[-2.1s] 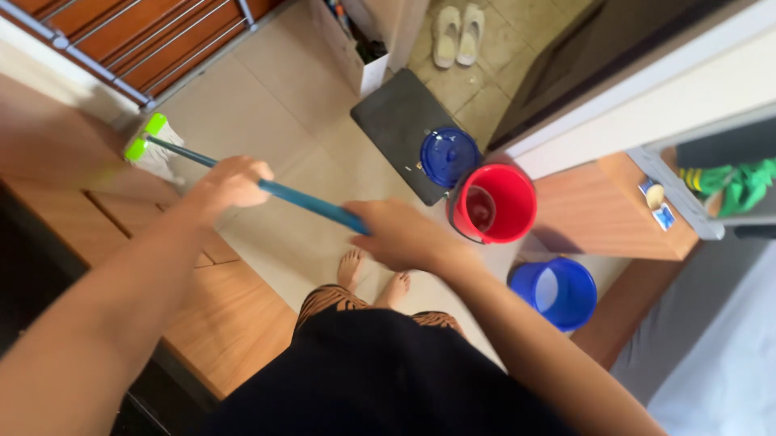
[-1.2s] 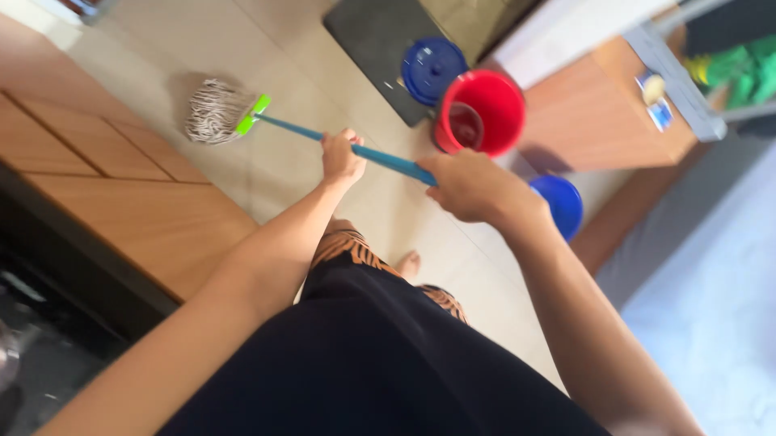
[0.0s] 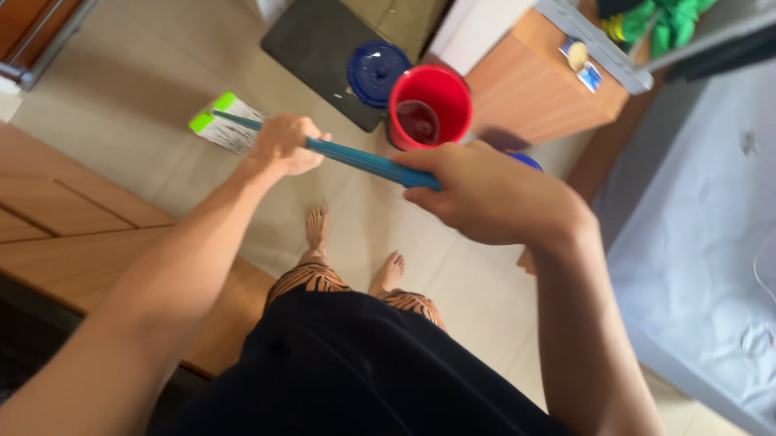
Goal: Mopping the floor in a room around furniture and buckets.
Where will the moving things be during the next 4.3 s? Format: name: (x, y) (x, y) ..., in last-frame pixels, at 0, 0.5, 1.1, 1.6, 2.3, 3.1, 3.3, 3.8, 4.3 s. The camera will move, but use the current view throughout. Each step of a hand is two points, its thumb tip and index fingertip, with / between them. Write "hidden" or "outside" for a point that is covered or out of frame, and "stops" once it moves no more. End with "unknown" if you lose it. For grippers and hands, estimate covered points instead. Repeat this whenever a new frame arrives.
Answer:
string mop with blue handle: (257, 126) (40, 46) (143, 81) (319, 111) (453, 260) outside outside outside outside
left hand: (326, 138)/(311, 150) (90, 57)/(85, 77) (177, 95)/(185, 99) (351, 148)/(343, 148) (447, 277)/(437, 275) outside outside outside outside
right hand: (400, 198)/(385, 172) (81, 52)/(80, 44) (204, 110)/(199, 99) (367, 200)/(370, 175) (628, 413)/(606, 426) outside outside outside outside

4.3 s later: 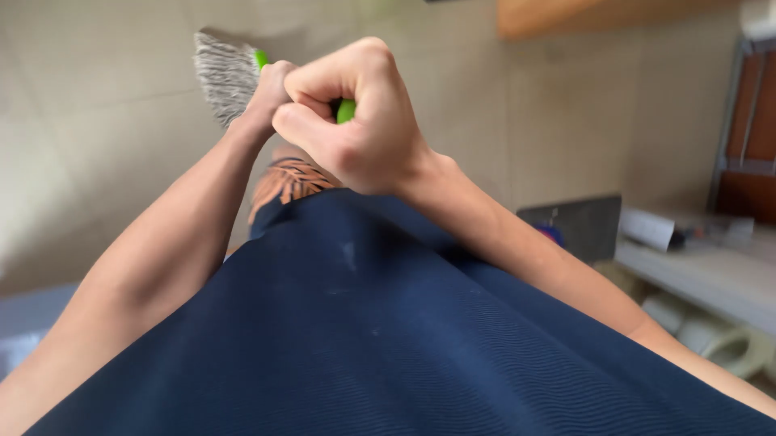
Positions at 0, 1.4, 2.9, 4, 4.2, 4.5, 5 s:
string mop with blue handle: (259, 67) (530, 289) (439, 181) (607, 300) (539, 243) (495, 193) (548, 230)
left hand: (313, 95)/(305, 96) (519, 274)/(514, 268) (424, 166)/(422, 166) (593, 286)/(595, 277) (534, 247)/(529, 242) (466, 175)/(465, 179) (519, 212)/(521, 211)
right hand: (300, 108)/(350, 125) (516, 389)/(527, 428) (496, 284)/(502, 320) outside outside (664, 368)/(652, 387) (662, 361)/(642, 380)

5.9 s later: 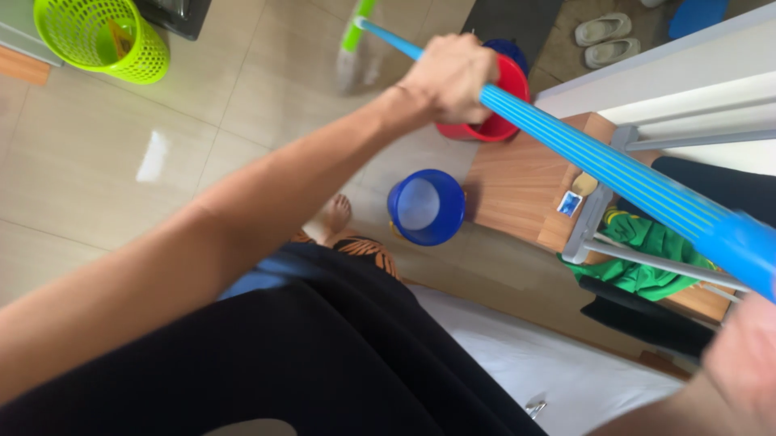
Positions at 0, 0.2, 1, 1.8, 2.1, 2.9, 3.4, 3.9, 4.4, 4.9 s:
string mop with blue handle: (490, 97) (410, 39) outside (386, 68) outside outside (193, 6) (195, 23) (200, 46) (220, 65)
lime green wastebasket: (101, 36) (101, 36) (101, 36) (101, 36) (101, 36) (101, 36) (100, 21) (93, 15) (105, 104) (114, 139)
left hand: (481, 99)/(469, 93) (409, 46)/(400, 43) (341, 14)/(331, 13) (400, 100)/(401, 92) (232, 49)/(222, 28) (91, 34)/(101, 50) (108, 35)/(119, 47) (104, 51)/(119, 68) (130, 135)/(129, 139) (113, 155)/(101, 178)

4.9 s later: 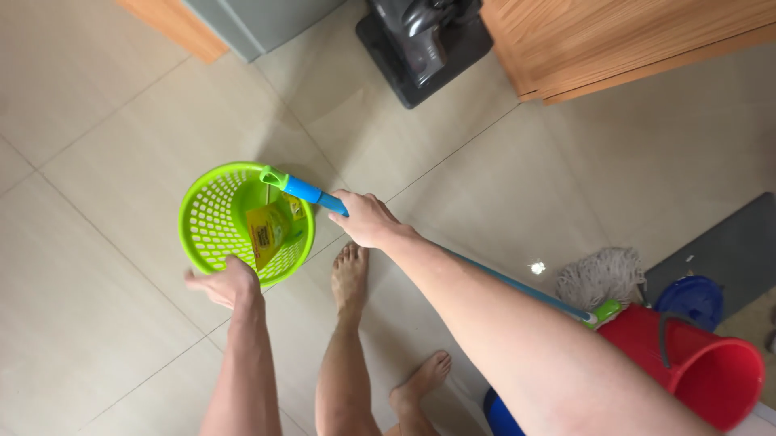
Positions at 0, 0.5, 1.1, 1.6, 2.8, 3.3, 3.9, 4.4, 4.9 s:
string mop with blue handle: (473, 265) (648, 198) outside outside outside hidden hidden outside outside
lime green wastebasket: (247, 225) (253, 299) stops
dark gray upright vacuum cleaner: (422, 42) (422, 42) outside (485, 107) outside outside stops
left hand: (234, 254)/(197, 272) outside outside outside outside outside unknown
right hand: (330, 213)/(331, 200) (540, 70)/(544, 54) (771, 50)/(769, 37) outside unknown

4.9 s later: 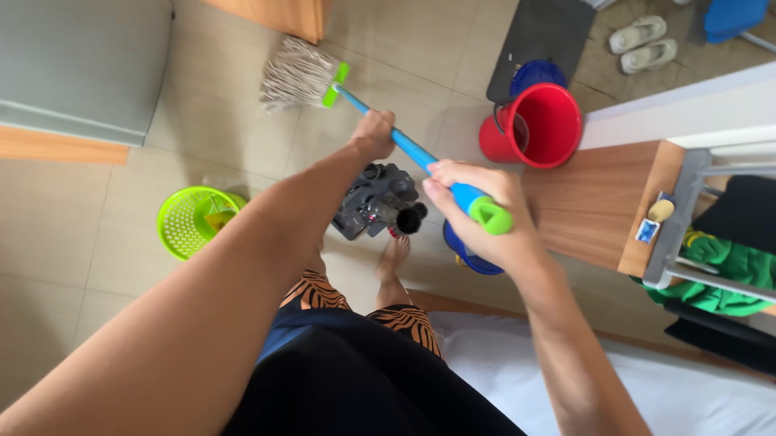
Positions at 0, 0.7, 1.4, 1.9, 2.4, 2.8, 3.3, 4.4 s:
string mop with blue handle: (398, 138) (607, 215) (481, 125) (248, 82) (385, 128) (534, 183) (576, 221) (462, 172)
dark gray upright vacuum cleaner: (381, 202) (381, 202) (381, 202) (381, 202) (381, 202) (381, 202) (381, 202) (326, 147)
left hand: (394, 135)/(385, 127) (579, 209)/(572, 201) (459, 140)/(454, 122) (264, 88)/(258, 83) (377, 125)/(378, 116) (506, 177)/(512, 178) (428, 202)/(424, 180) (330, 230)/(327, 215)
right hand: (429, 186)/(437, 182) (768, 293)/(742, 307) (761, 233)/(754, 237) (277, 107)/(279, 107) (406, 174)/(411, 173) (571, 220)/(581, 226) (594, 254)/(593, 272) (373, 195)/(393, 198)

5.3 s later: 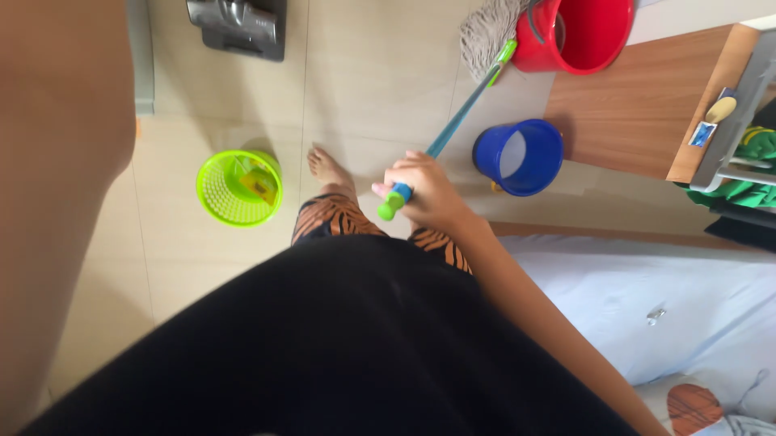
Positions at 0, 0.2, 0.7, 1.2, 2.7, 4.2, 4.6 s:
string mop with blue handle: (451, 128) (444, 120) (464, 118) (479, 200) (407, 298) outside outside
dark gray upright vacuum cleaner: (239, 24) (244, 24) (257, 52) (257, 52) hidden hidden hidden
left hand: (335, 114)/(340, 108) (334, 97)/(340, 92) (349, 160)/(352, 149) (480, 168)/(477, 156) (400, 261)/(393, 248) outside outside
right hand: (374, 189)/(398, 194) (365, 183)/(393, 187) (419, 117)/(453, 142) (457, 314)/(477, 315) (420, 394)/(414, 407) outside outside

